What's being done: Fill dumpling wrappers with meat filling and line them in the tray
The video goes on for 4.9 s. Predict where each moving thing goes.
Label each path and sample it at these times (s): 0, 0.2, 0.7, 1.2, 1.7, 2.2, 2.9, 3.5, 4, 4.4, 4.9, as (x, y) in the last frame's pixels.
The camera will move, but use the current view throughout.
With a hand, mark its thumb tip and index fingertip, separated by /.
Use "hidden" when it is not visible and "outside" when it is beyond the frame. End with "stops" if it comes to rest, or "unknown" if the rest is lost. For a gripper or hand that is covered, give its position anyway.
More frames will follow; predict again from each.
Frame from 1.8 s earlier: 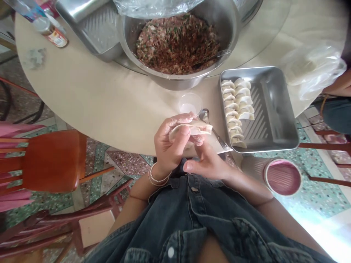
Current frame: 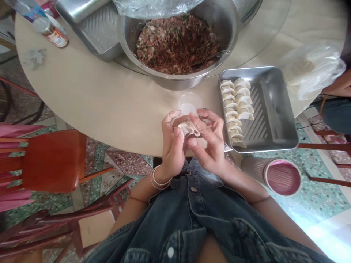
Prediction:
white dumpling: (188, 129) (191, 135) (184, 138) (193, 146) (214, 141) (247, 116) (246, 124) stops
round dumpling wrapper: hidden hidden hidden hidden (181, 134) (181, 134) (183, 135) (183, 141) (181, 152) (168, 135) (162, 133)
long metal spoon: (211, 60) (211, 60) (211, 60) (211, 60) (211, 60) (211, 60) (211, 60) (211, 60) (211, 60) (211, 60) (205, 12)
left hand: (176, 128)/(180, 115) (180, 130)/(188, 114) (181, 119)/(199, 117) (189, 122)/(216, 128) (197, 123)/(221, 127) (168, 135)/(167, 126) (176, 140)/(175, 130) (185, 151)/(180, 137) (185, 154)/(185, 134) (165, 135)/(167, 125) (153, 128)/(160, 120)
right hand: (189, 142)/(189, 115) (203, 132)/(196, 127) (195, 139)/(192, 129) (201, 145)/(196, 138) (221, 142)/(216, 136) (250, 120)/(246, 118) (252, 120)/(253, 111) (193, 147)/(187, 145) (196, 158)/(186, 156) (216, 90)/(224, 60) outside/(210, 19)

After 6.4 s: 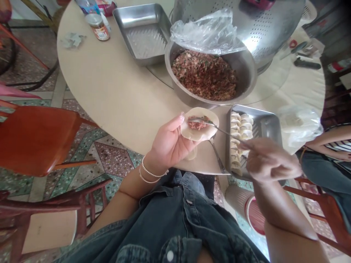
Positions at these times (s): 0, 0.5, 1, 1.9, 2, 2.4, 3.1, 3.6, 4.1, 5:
round dumpling wrapper: (199, 124) (198, 128) (196, 130) (177, 131) (177, 131) (185, 131) (182, 134) (180, 134) (183, 136) (199, 148)
long metal spoon: (222, 131) (226, 137) (257, 86) (238, 91) stops
left hand: (183, 113)/(205, 113) (186, 117)/(205, 116) (184, 120)/(202, 120) (165, 124)/(178, 117) (166, 124)/(178, 116) (174, 124)/(191, 118) (170, 125)/(186, 125) (164, 124)/(184, 124) (165, 124)/(191, 124) (183, 132)/(210, 135)
right hand: (259, 159)/(254, 149) (267, 164)/(251, 149) (310, 101)/(275, 95) (196, 138)/(199, 130) (200, 142)/(198, 125) (196, 164)/(194, 131) (200, 134)/(196, 124) (203, 131)/(198, 126) (189, 157)/(185, 131) (207, 175)/(203, 159)

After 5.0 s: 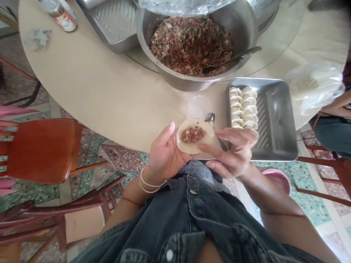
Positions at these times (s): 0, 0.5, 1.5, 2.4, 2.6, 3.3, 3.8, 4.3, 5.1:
round dumpling wrapper: (195, 136) (198, 140) (200, 136) (200, 130) (203, 131) (210, 139) (199, 149) (202, 135) (196, 135)
left hand: (175, 121)/(205, 120) (182, 126)/(206, 123) (188, 135)/(214, 119) (213, 153)/(202, 114) (214, 154)/(195, 111) (212, 151)/(214, 126) (212, 148)/(216, 136) (198, 137)/(202, 129) (195, 130)/(198, 127)
right hand: (207, 164)/(201, 147) (204, 150)/(201, 148) (206, 134)/(208, 131) (201, 136)/(203, 124) (205, 136)/(202, 132) (206, 141)/(203, 137) (198, 148)/(196, 146) (189, 180)/(199, 126) (182, 172)/(209, 121)

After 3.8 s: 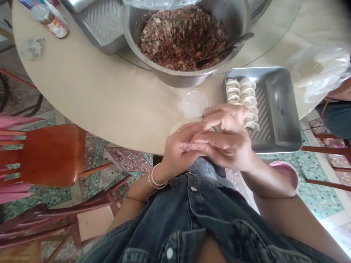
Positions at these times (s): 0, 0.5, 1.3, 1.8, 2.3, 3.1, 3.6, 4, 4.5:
round dumpling wrapper: (195, 145) (196, 131) (190, 131) (196, 131) (205, 132) (251, 130) (253, 130) (253, 132) (253, 132)
left hand: (208, 143)/(211, 131) (191, 134)/(194, 125) (188, 127)/(191, 124) (192, 134)/(192, 119) (198, 123)/(215, 125) (177, 135)/(179, 123) (178, 134)/(176, 123) (178, 135)/(179, 126) (180, 138)/(178, 127)
right hand: (192, 144)/(190, 143) (185, 178)/(192, 122) (178, 170)/(202, 117) (196, 145)/(199, 119) (208, 136)/(209, 123) (257, 132)/(255, 129) (260, 131)/(257, 125) (191, 141)/(188, 130) (186, 134)/(187, 127)

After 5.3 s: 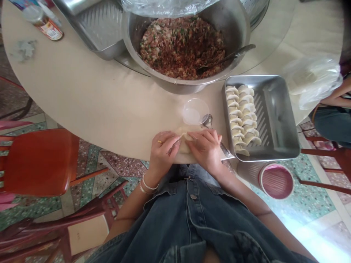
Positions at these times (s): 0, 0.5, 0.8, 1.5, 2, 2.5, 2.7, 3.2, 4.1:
round dumpling wrapper: (184, 139) (185, 141) (185, 140) (184, 146) (188, 146) (176, 138) (166, 138) (150, 136) (150, 135)
long metal spoon: (227, 58) (227, 58) (227, 58) (227, 58) (227, 58) (227, 58) (227, 58) (210, 62) (220, 41)
left hand: (178, 142)/(181, 138) (180, 138)/(181, 135) (178, 137)/(182, 134) (175, 153)/(177, 143) (176, 148)/(175, 142) (164, 138)/(172, 138) (159, 135)/(156, 127) (143, 135)/(140, 124) (145, 135)/(146, 120)
right hand: (188, 140)/(187, 134) (190, 138)/(190, 136) (191, 139)/(191, 132) (193, 161)/(190, 160) (201, 152)/(200, 150) (173, 162)/(167, 157) (228, 108)/(252, 71) (219, 47)/(216, 60) outside/(231, 31)

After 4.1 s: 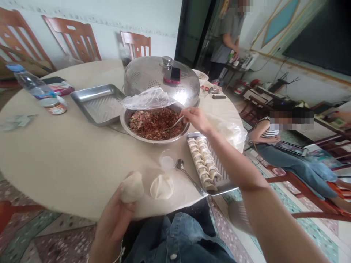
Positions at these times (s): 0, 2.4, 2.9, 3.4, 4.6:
round dumpling wrapper: (132, 187) (160, 172) (155, 169) (154, 171) (154, 173)
long metal spoon: (177, 122) (189, 157) (189, 164) hidden (177, 133)
left hand: (127, 187)/(129, 173) (151, 166)/(161, 162) (142, 167)/(155, 157) (139, 169)/(153, 158) (141, 172)/(151, 159)
right hand: (180, 110)/(180, 119) (209, 160)/(203, 161) (210, 161)/(206, 162) unknown

